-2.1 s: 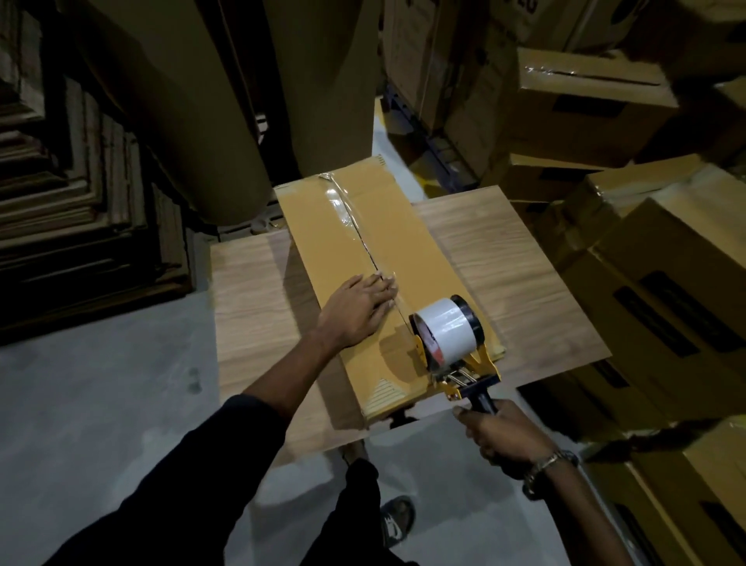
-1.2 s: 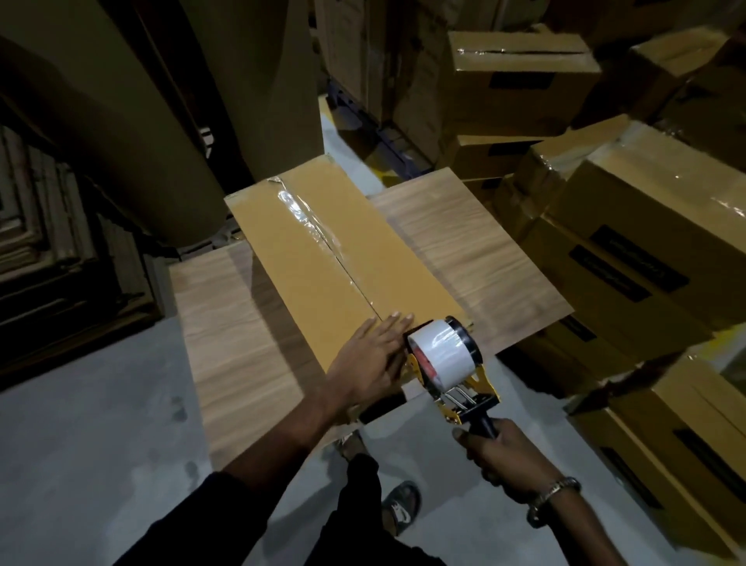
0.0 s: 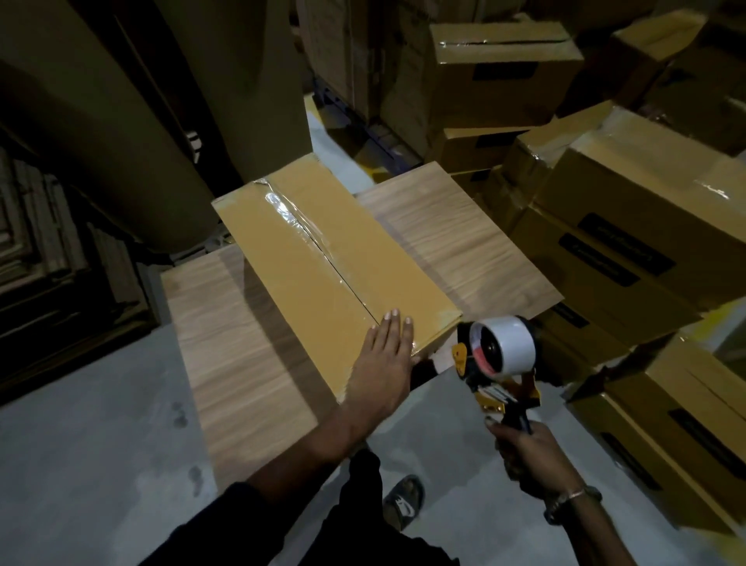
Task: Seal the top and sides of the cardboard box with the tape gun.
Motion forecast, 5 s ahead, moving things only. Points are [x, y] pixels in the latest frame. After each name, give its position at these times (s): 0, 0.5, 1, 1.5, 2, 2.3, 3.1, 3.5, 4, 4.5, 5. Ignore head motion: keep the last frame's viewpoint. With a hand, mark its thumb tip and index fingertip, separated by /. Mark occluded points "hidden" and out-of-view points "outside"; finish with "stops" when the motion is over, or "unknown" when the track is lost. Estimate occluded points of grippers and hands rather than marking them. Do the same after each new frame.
brown cardboard box: [333, 271] [335, 275] [355, 269] [419, 255] [437, 247] stops
yellow and black tape gun: [499, 371] [468, 256] [452, 270] [419, 327] [410, 275] [372, 237] [341, 207] [328, 215] [301, 250] [303, 258] [310, 257]
left hand: [416, 355]/[403, 319] [398, 365]/[384, 325] [349, 352]/[314, 327] [338, 290]/[328, 263] [312, 274]/[318, 271] [327, 248]/[346, 257] [295, 229]/[309, 230] [286, 248]/[287, 236] [275, 278]/[282, 262] [289, 281]/[295, 273] [287, 281]/[292, 276]
right hand: [489, 429]/[515, 442] [461, 298]/[464, 306] [448, 322]/[451, 326] [402, 377]/[406, 376] [391, 334]/[390, 339] [367, 298]/[361, 308] [336, 252]/[336, 266] [327, 256]/[331, 268] [309, 288]/[316, 300] [311, 298]/[316, 309] [312, 296]/[319, 307]

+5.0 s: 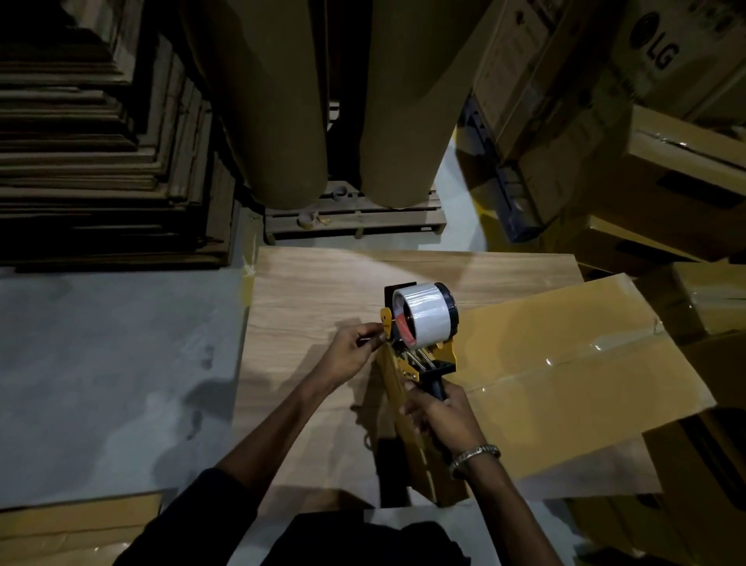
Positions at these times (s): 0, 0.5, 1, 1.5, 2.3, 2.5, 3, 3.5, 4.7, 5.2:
brown cardboard box: [542, 373] [542, 373] [542, 373] [542, 373] [550, 378] [552, 380] [548, 385] [550, 381] [544, 391] [549, 399]
yellow and black tape gun: [422, 338] [418, 332] [430, 346] [428, 349] [446, 401] [446, 400] [459, 441] [459, 463] [479, 533] outside
left hand: [380, 337]/[387, 332] [382, 335]/[387, 327] [391, 329]/[400, 335] [393, 338]/[396, 330] [395, 340]/[397, 336] [403, 360]/[412, 343] [402, 370]/[399, 334] [404, 396]/[408, 358] [430, 472]/[442, 436] [445, 492]/[445, 431]
right hand: [407, 384]/[407, 396] [408, 382]/[414, 395] [414, 399]/[418, 399] [413, 401]/[426, 400] [434, 474]/[436, 478] [437, 476]/[433, 478] [447, 520]/[444, 520] [450, 547]/[450, 549] outside outside

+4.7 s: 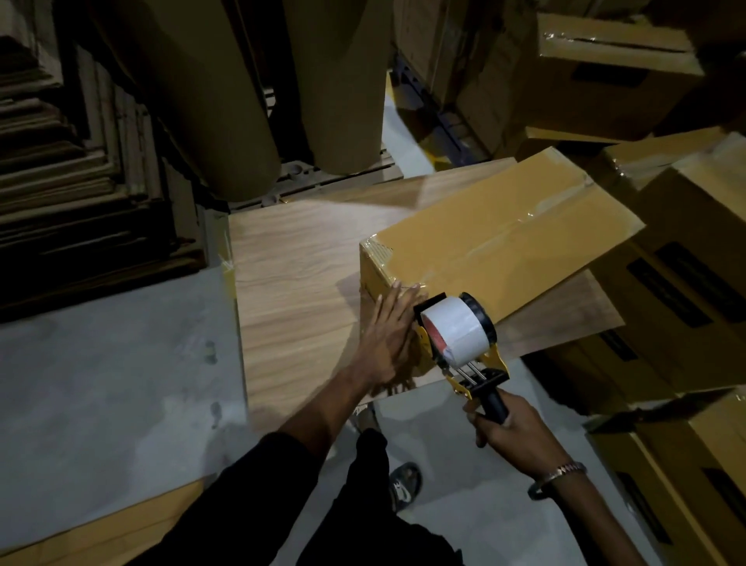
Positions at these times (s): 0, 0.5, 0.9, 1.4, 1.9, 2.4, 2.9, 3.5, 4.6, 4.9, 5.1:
brown cardboard box: [495, 243] [496, 245] [493, 245] [491, 246] [488, 236] [488, 250] [473, 280] [450, 298] stops
yellow and black tape gun: [462, 350] [482, 372] [484, 384] [543, 371] [500, 270] [506, 273] [573, 192] [632, 141] [602, 110] [592, 120] [594, 120]
left hand: [415, 325]/[420, 299] [430, 333]/[422, 296] [436, 349]/[421, 295] [442, 324]/[411, 297] [425, 300]/[394, 292] [371, 237]/[354, 249] [466, 273]/[451, 237] [542, 147]/[564, 179] [540, 140]/[546, 139] [542, 149]/[539, 144] [543, 148]/[543, 141]
right hand: [471, 418]/[470, 417] [485, 444]/[477, 435] [483, 457]/[476, 451] [517, 423]/[513, 422] [472, 312]/[477, 296] [480, 317]/[481, 297] [534, 241]/[532, 231] [601, 186]/[595, 188] [600, 148]/[592, 156] [594, 163]/[587, 161] [595, 164]/[587, 161]

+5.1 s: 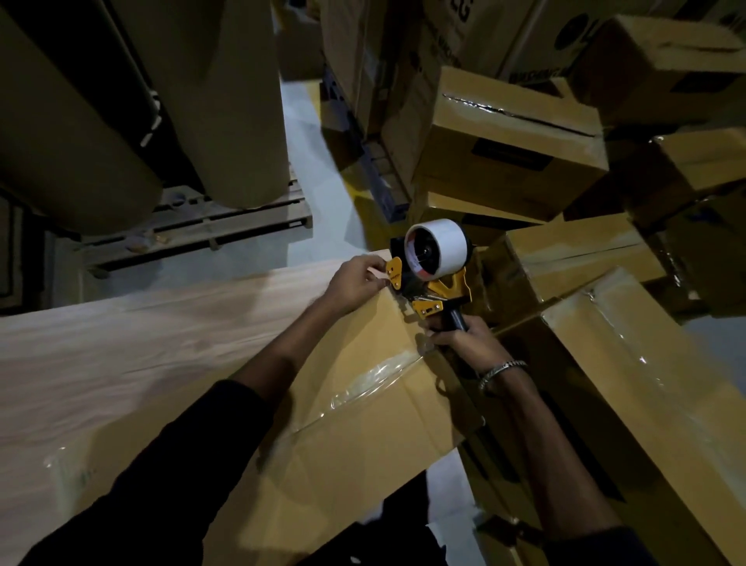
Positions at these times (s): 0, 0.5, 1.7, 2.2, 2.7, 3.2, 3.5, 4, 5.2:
brown cardboard box: [297, 429] [288, 427] [266, 423] [262, 417] [259, 408] [263, 406] [263, 408] [262, 408] [268, 413]
yellow and black tape gun: [434, 272] [433, 278] [466, 344] [485, 379] [502, 400] [518, 425] [534, 453] [526, 472] [550, 476]
left hand: [384, 282]/[388, 271] [383, 287]/[393, 291] [407, 321]/[412, 309] [427, 328]/[424, 324] [438, 356]/[439, 344] [454, 395]/[465, 365] [467, 397]/[462, 383] [466, 396]/[461, 389] [499, 432]/[481, 382]
right hand: [426, 337]/[423, 325] [430, 351]/[427, 343] [469, 422]/[463, 415] [488, 463]/[486, 461] [504, 487]/[501, 483] [518, 516]/[514, 511] [540, 550]/[535, 546] outside outside/[528, 557]

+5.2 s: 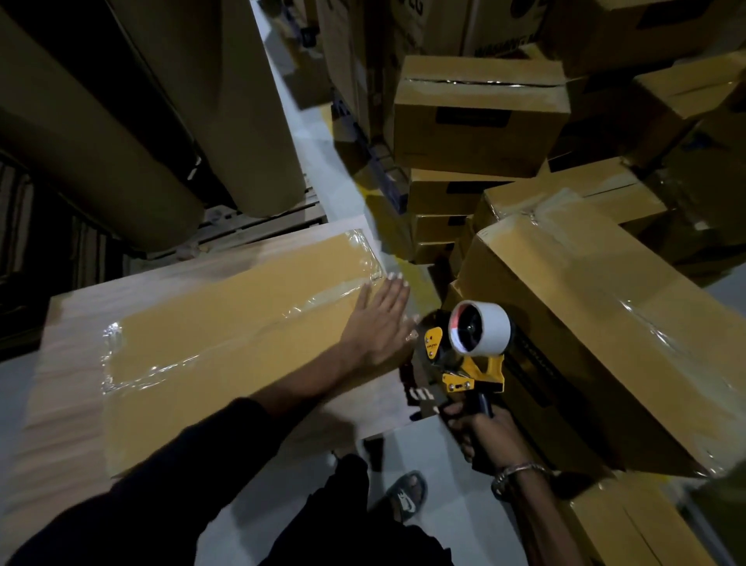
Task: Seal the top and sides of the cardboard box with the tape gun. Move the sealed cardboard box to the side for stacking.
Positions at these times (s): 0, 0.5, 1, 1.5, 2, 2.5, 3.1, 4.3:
brown cardboard box: [259, 341] [259, 323] [257, 326] [276, 321] [314, 314] [314, 314] [314, 314] [310, 304]
yellow and black tape gun: [469, 352] [468, 345] [473, 335] [350, 284] [109, 354] [92, 385] [84, 405] [91, 409]
left hand: [416, 314]/[407, 282] [386, 239]/[361, 231] [372, 218]/[357, 219] [229, 324]/[217, 313] [62, 411]/[70, 394] [0, 459]/[3, 444] [6, 405]/[29, 399] [104, 395]/[90, 378]
right hand: [460, 429]/[449, 418] [452, 411]/[445, 401] [446, 398]/[440, 388] [350, 349]/[365, 351] [93, 416]/[115, 400] [49, 439]/[84, 410] [46, 429]/[54, 416] [74, 323]/[105, 320]

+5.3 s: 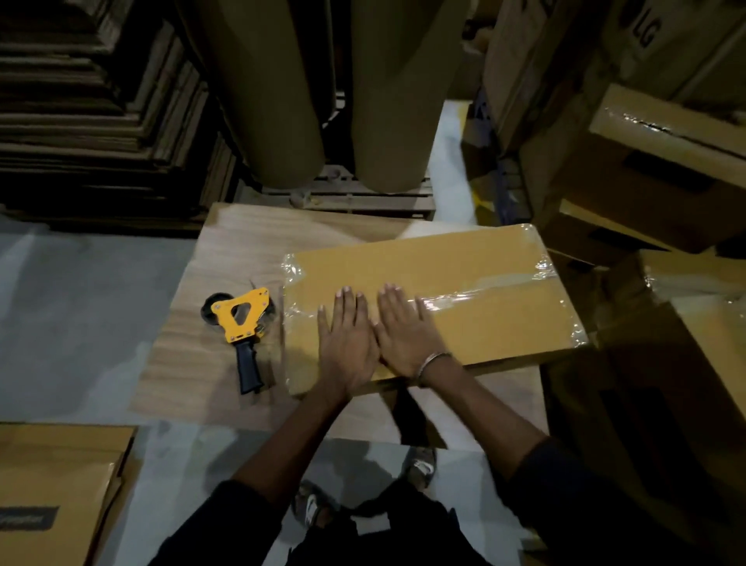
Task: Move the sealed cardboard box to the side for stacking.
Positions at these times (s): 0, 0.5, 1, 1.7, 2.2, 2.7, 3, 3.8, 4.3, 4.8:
brown cardboard box: [429, 306] [394, 313] [388, 319] [392, 315] [421, 323] [514, 446] outside outside outside outside
left hand: [367, 326]/[357, 297] [408, 311]/[386, 290] [502, 311]/[483, 283] [451, 319]/[438, 297] [349, 317]/[288, 316] [469, 410]/[420, 381] outside/[563, 521] outside outside outside
right hand: [382, 316]/[389, 290] [519, 274]/[537, 252] [528, 211]/[524, 222] [577, 300]/[561, 310] [592, 343]/[570, 357] outside outside outside outside outside

